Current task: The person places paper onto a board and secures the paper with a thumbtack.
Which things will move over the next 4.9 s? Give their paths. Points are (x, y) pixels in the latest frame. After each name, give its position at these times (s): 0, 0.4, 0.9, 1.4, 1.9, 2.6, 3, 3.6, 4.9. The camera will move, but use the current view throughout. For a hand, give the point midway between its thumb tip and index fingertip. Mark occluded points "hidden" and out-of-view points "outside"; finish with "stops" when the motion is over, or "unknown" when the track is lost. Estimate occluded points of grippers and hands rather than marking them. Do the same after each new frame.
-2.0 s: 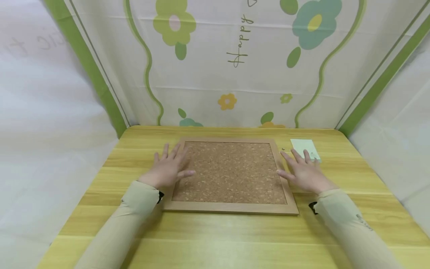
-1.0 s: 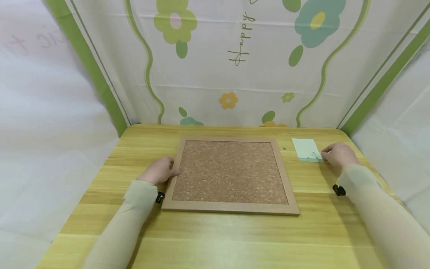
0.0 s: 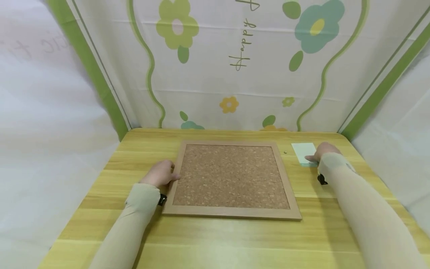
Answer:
pale green note paper: (306, 154) (313, 154) (314, 154) (292, 151) (266, 159) (236, 175) stops
left hand: (176, 173) (174, 179) (174, 180) (175, 180) (209, 169) (221, 190) (219, 187) (217, 187) (220, 173)
right hand: (313, 162) (319, 165) (321, 162) (299, 157) (273, 167) (248, 184) (251, 176) (249, 177) (247, 177)

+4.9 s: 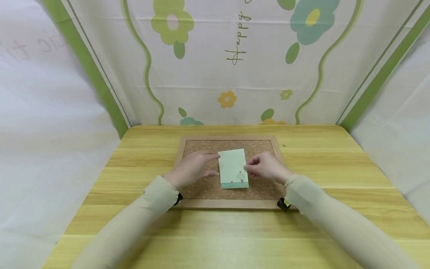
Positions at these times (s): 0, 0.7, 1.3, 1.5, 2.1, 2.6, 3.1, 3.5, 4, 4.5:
small metal thumbtack: (284, 146) (284, 146) (284, 146) (284, 146) (284, 146) (283, 145) (280, 143) (277, 142) (258, 155) (241, 168)
left hand: (218, 167) (225, 165) (228, 171) (228, 170) stops
right hand: (246, 170) (250, 169) (251, 170) (254, 168) (289, 143) (286, 145) (289, 146) (281, 144) (262, 156) (244, 169)

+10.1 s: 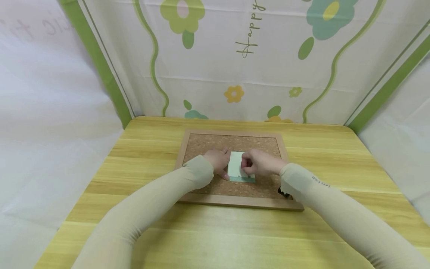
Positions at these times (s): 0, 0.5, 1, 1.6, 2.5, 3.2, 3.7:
right hand: (244, 172) (241, 163) stops

